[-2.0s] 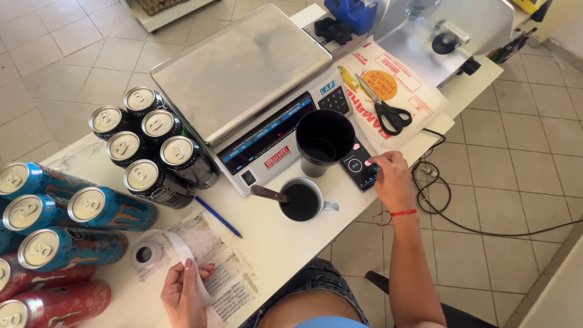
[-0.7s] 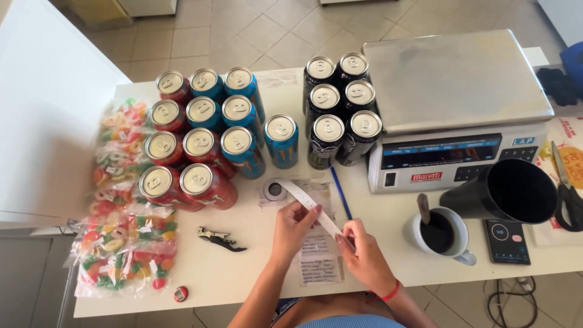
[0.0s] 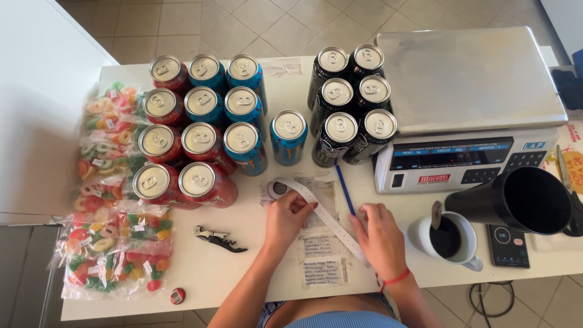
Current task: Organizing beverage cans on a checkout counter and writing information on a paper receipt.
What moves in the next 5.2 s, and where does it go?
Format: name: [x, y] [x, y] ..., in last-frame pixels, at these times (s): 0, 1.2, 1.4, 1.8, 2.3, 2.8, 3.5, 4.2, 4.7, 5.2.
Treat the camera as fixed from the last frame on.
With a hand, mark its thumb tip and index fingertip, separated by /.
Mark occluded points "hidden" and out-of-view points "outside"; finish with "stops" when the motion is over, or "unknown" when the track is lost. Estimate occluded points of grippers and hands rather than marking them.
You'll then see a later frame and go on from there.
blue pen: [346, 191] [361, 219] [360, 221] [358, 222] [360, 223] [360, 222] [360, 221] [361, 220] [374, 216] [347, 188]
left hand: [316, 204]/[309, 207] [315, 204]/[308, 203] [315, 203]/[308, 202] [314, 204]/[308, 203] [314, 203]/[308, 202] [314, 204]/[308, 202] [314, 204]/[308, 203] [314, 204]/[308, 202] [315, 204]/[309, 201] [310, 195]/[299, 186]
right hand: [351, 219]/[362, 213] [325, 212]/[331, 213] [324, 212]/[330, 215] [322, 213]/[329, 216] [323, 214]/[331, 218] [324, 212]/[331, 216] [324, 211]/[332, 216] [326, 209]/[334, 215] [340, 204]/[348, 215] [325, 213]/[329, 205]

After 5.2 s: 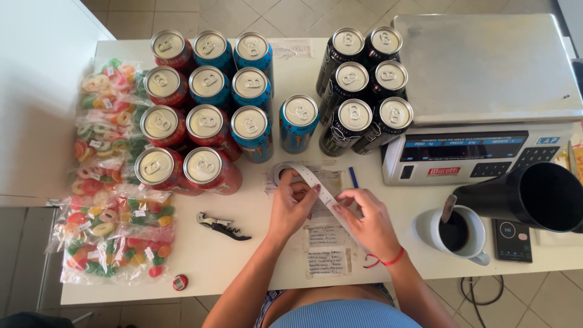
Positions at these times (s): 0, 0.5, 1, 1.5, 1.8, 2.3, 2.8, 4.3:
white paper label roll: [291, 173] [289, 175] [288, 173] [285, 172] [314, 239] [315, 249] stops
blue energy drink can: [298, 124] [298, 124] [298, 124] [298, 124] [298, 124] [305, 123] [305, 126] [260, 173]
left hand: [318, 187]/[306, 176] [316, 191]/[305, 178] [314, 190]/[302, 177] [297, 185]/[292, 163] [306, 237]/[315, 227] [289, 124]/[312, 102] [289, 146]/[315, 101] [240, 176]/[266, 171]
right hand: [333, 205]/[337, 197] [328, 201]/[323, 199] [334, 202]/[333, 207] [353, 200]/[350, 205] [342, 187]/[344, 190] [315, 149]/[318, 149] [317, 139]/[318, 130] [365, 206]/[366, 201]

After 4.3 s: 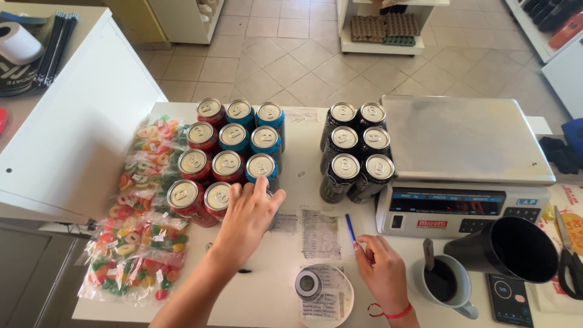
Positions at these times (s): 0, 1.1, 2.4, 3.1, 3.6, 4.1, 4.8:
white paper label roll: [309, 283] [309, 283] [320, 284] [300, 213] stops
blue pen: [351, 230] [350, 230] [358, 301] [340, 285] [362, 283] [365, 292] [370, 267]
black energy drink can: [340, 178] [340, 181] [312, 176] stops
left hand: [249, 207]/[271, 204] [348, 194]/[350, 159] [328, 287]/[315, 247] [310, 238]/[313, 228] [329, 251]/[330, 247] [326, 234]/[320, 243] [319, 235]/[315, 238]
right hand: [357, 247]/[358, 242] [353, 247]/[362, 252] [333, 285]/[344, 270] [327, 259]/[339, 245] [340, 253]/[337, 258] [340, 259]/[340, 260] [336, 244]/[342, 244]

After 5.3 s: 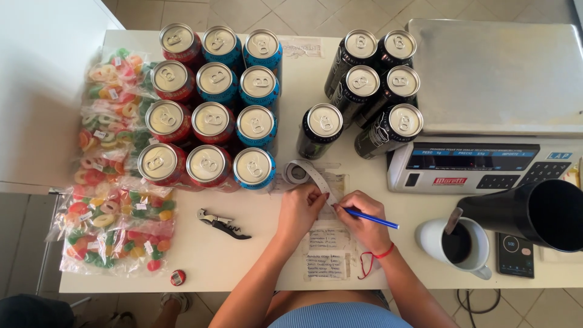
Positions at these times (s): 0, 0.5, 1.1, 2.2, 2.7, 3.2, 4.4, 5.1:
blue pen: [370, 218] [368, 218] [368, 220] [368, 217] [369, 217] [369, 218] [360, 183] [360, 183]
right hand: [335, 206]/[339, 209] [334, 205]/[339, 209] [332, 208]/[340, 212] [335, 204]/[342, 210] [336, 204]/[343, 210] [338, 203]/[345, 210] [333, 208]/[333, 199] [339, 212]/[337, 213]

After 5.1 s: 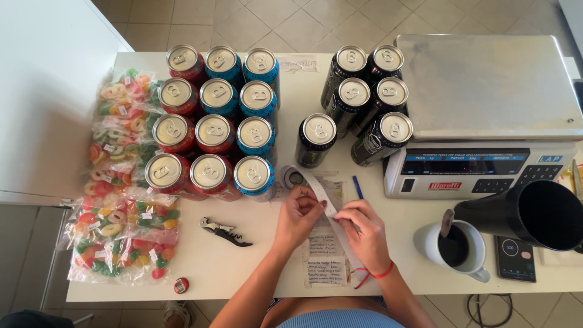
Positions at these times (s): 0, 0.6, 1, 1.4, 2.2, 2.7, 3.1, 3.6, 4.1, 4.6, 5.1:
white paper label roll: [295, 178] [301, 174] [327, 249] [315, 242] stops
blue pen: [358, 188] [358, 188] [358, 188] [358, 188] [358, 188] [358, 188] [358, 188] [358, 188] [358, 188] [356, 197] [354, 199]
black energy drink can: [315, 140] [315, 140] [315, 140] [321, 139] [322, 139] [311, 139] [300, 90] [298, 84] stops
black energy drink can: [348, 104] [348, 104] [348, 104] [348, 104] [348, 104] [348, 104] [348, 104] [348, 104] [349, 108] [346, 133] [324, 137]
left hand: [327, 203]/[314, 203] [293, 190]/[306, 173] [327, 265]/[326, 232] [308, 167]/[322, 125] [320, 158]/[323, 118] [324, 144]/[326, 94] [309, 97]/[313, 59] [330, 101]/[315, 23] [354, 119]/[357, 67] [340, 132]/[374, 122] [333, 147]/[332, 125]
right hand: [338, 216]/[336, 217] [362, 223]/[360, 223] [361, 204]/[357, 203] [328, 159]/[332, 156] [330, 147]/[327, 153] [359, 187]/[356, 200] [366, 214]/[363, 226] [416, 207]/[372, 197] [368, 225]/[373, 223] stops

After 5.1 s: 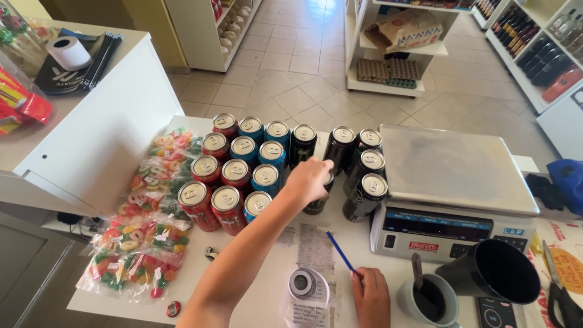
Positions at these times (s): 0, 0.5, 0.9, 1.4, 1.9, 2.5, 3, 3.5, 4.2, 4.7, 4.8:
white paper label roll: [302, 283] [302, 283] [313, 292] [287, 236] stops
blue pen: [342, 253] [375, 272] [333, 291] [330, 289] [333, 288] [351, 292] [355, 301] [353, 263] [337, 253] stops
left hand: [323, 199]/[323, 181] [322, 212]/[331, 175] [305, 285]/[306, 278] [291, 252]/[299, 241] [315, 272]/[321, 256] [329, 268]/[331, 258] [318, 253]/[320, 247] [315, 252]/[316, 245] stops
right hand: [353, 275]/[356, 273] [358, 276]/[358, 272] [328, 286]/[327, 279] [325, 279]/[318, 270] [322, 278]/[325, 271] [332, 273]/[336, 272] [339, 296]/[343, 296] [338, 260]/[339, 261] [317, 257]/[322, 260] stops

